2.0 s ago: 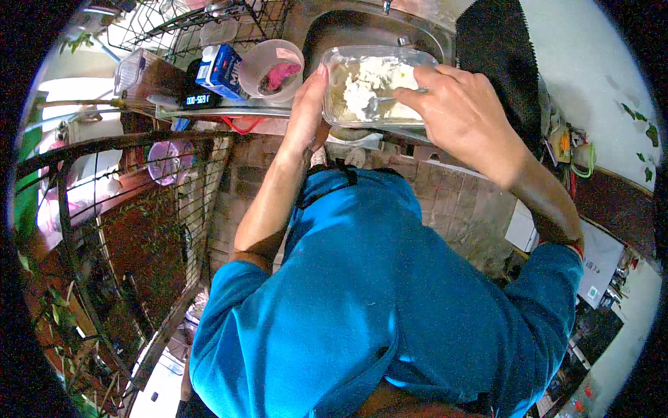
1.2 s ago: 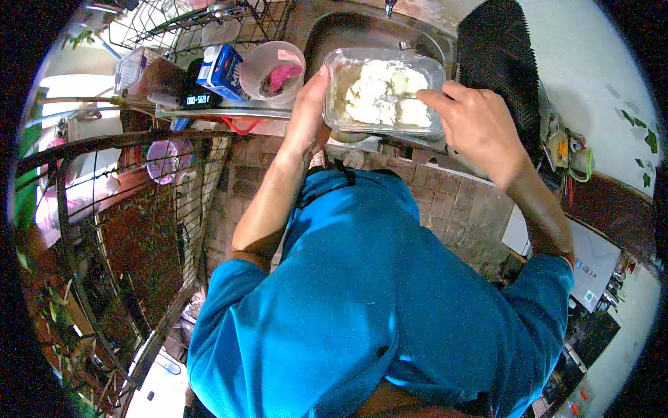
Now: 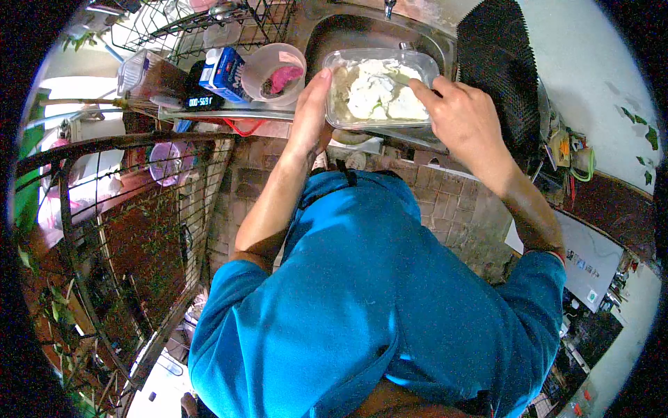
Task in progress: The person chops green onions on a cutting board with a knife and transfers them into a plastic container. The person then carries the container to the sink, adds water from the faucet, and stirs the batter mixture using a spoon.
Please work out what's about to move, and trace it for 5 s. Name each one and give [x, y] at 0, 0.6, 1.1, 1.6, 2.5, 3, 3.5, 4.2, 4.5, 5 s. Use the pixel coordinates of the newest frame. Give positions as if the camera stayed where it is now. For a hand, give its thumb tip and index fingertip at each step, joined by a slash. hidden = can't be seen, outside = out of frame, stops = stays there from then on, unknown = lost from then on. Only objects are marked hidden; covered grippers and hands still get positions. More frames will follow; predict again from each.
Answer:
clear plastic container of batter: [382, 89] [382, 89] [383, 89] [381, 97] [381, 95] [383, 104] [377, 100] [382, 101] [380, 95] [385, 106]
metal spoon: [401, 80] [392, 99] [428, 65] [425, 81] [399, 110] [392, 103] [372, 121] [401, 115] [403, 100] [401, 103]
left hand: [323, 70]/[344, 66] [321, 69]/[346, 67] [323, 69]/[343, 66] [328, 78]/[347, 75] [331, 79]/[348, 77] [331, 83]/[350, 81] [324, 80]/[344, 80] [324, 82]/[345, 80] [323, 81]/[344, 77] [332, 84]/[352, 83]
right hand: [434, 102]/[418, 84] [426, 122]/[405, 99] [463, 91]/[445, 66] [459, 93]/[445, 80] [415, 112]/[406, 104] [411, 102]/[406, 97] [392, 126]/[380, 120] [426, 121]/[418, 116] [433, 113]/[426, 108] [422, 121]/[412, 106]

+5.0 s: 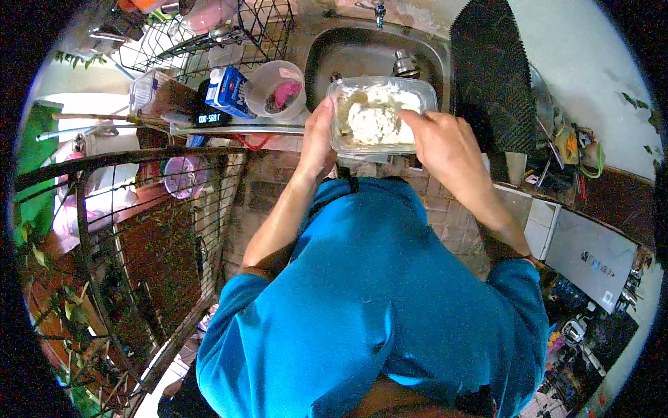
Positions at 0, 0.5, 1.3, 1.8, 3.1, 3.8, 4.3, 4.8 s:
clear plastic container of batter: [381, 115] [380, 112] [379, 108] [380, 109] [368, 101] [363, 94] stops
metal spoon: [395, 111] [376, 125] [400, 106] [401, 102] [403, 94] [397, 66] [399, 87] [397, 84]
left hand: [328, 98]/[349, 95] [324, 96]/[350, 93] [317, 93]/[344, 88] [322, 94]/[343, 88] [317, 96]/[331, 89] [317, 96]/[326, 85] [317, 99]/[322, 87] [311, 96]/[321, 87]
right hand: [417, 127]/[406, 114] [409, 139]/[397, 127] [423, 127]/[411, 114] [429, 123]/[419, 106] [432, 121]/[421, 99] [424, 100]/[416, 76] [425, 108]/[425, 107] [428, 92]/[419, 90]

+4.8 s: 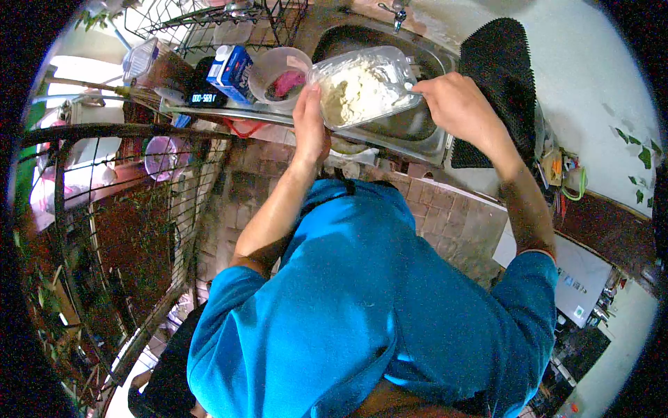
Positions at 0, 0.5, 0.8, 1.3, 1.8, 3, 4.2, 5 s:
clear plastic container of batter: [364, 88] [363, 84] [359, 76] [361, 72] [365, 65] [376, 59] [363, 93] [365, 100]
metal spoon: [403, 87] [403, 76] [378, 81] [361, 97] [364, 86] [372, 76] [394, 84] [400, 105]
left hand: [315, 86]/[325, 79] [312, 78]/[327, 73] [320, 80]/[328, 72] [328, 77]/[332, 72] [336, 66]/[341, 63] [346, 58]/[350, 51] [333, 96]/[334, 85] [323, 98]/[333, 88]
right hand: [432, 99]/[423, 96] [439, 99]/[421, 77] [397, 111]/[390, 90] [410, 32]/[407, 15] [395, 25]/[388, 19] [387, 28]/[387, 18] [410, 100]/[409, 93] [424, 129]/[414, 111]

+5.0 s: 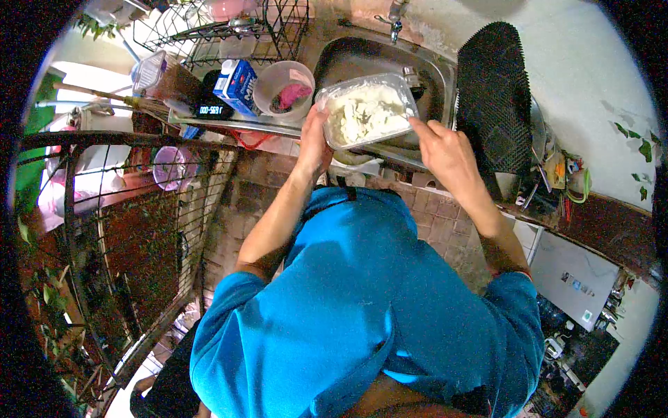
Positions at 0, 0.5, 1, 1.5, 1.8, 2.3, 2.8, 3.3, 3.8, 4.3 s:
clear plastic container of batter: [367, 111] [374, 115] [371, 110] [377, 119] [382, 119] [379, 120] [374, 125] [371, 123] [374, 123] [380, 126]
metal spoon: [401, 115] [386, 120] [413, 108] [367, 128] [364, 117] [373, 123] [395, 139] [382, 137] [404, 117] [386, 128]
left hand: [327, 110]/[336, 100] [330, 109]/[342, 99] [321, 103]/[333, 93] [327, 101]/[346, 98] [329, 100]/[352, 98] [326, 97]/[348, 96] [320, 101]/[343, 101] [316, 102]/[334, 101] [320, 108]/[342, 105] [329, 105]/[348, 102]
right hand: [424, 137]/[414, 120] [415, 142]/[403, 125] [438, 137]/[426, 116] [407, 146]/[387, 129] [401, 145]/[382, 123] [420, 143]/[393, 126] [438, 151]/[414, 136] [426, 155]/[409, 139] [430, 136]/[423, 121] [414, 142]/[405, 134]

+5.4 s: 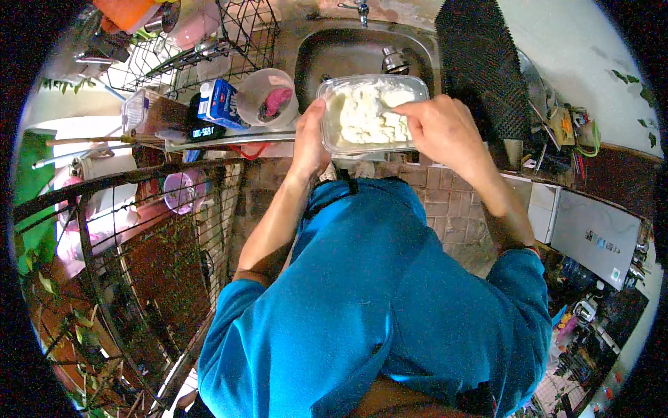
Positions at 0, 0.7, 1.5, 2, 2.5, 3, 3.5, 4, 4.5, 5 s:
metal spoon: [387, 108] [385, 110] [387, 130] [406, 119] [385, 106] [403, 124] [419, 103] [415, 106] [410, 101] [399, 103]
left hand: [319, 101]/[338, 97] [329, 101]/[350, 97] [329, 99]/[349, 96] [327, 97]/[346, 94] stops
right hand: [414, 117]/[402, 111] [417, 120]/[405, 115] [416, 132]/[401, 126] [429, 121]/[419, 119] [418, 115]/[406, 110] [425, 123]/[414, 122] [449, 106]/[436, 103] [442, 106]/[430, 105] [438, 104]/[424, 101] [428, 118]/[414, 111]

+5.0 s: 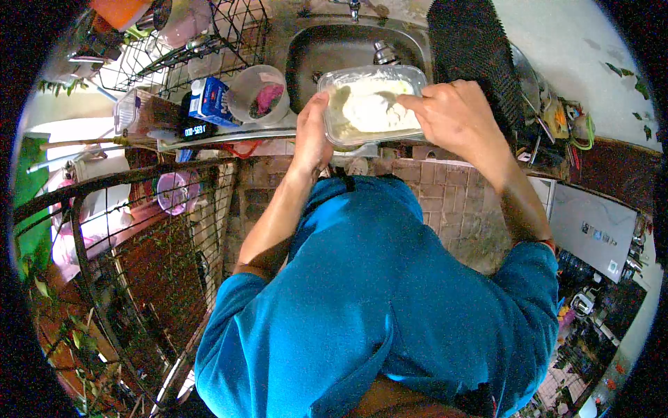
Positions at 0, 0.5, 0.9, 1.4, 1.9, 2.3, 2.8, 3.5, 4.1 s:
metal spoon: [391, 97] [382, 103] [375, 106] [398, 109] [399, 96] [406, 107] [406, 105] [419, 81] [399, 103]
right hand: [421, 112]/[407, 105] [414, 111]/[402, 106] [407, 103]/[393, 101] [420, 101]/[409, 101] [429, 101]/[414, 98] [433, 111]/[421, 107] [433, 107]/[419, 104] [443, 97]/[431, 82] [426, 113]/[413, 104]

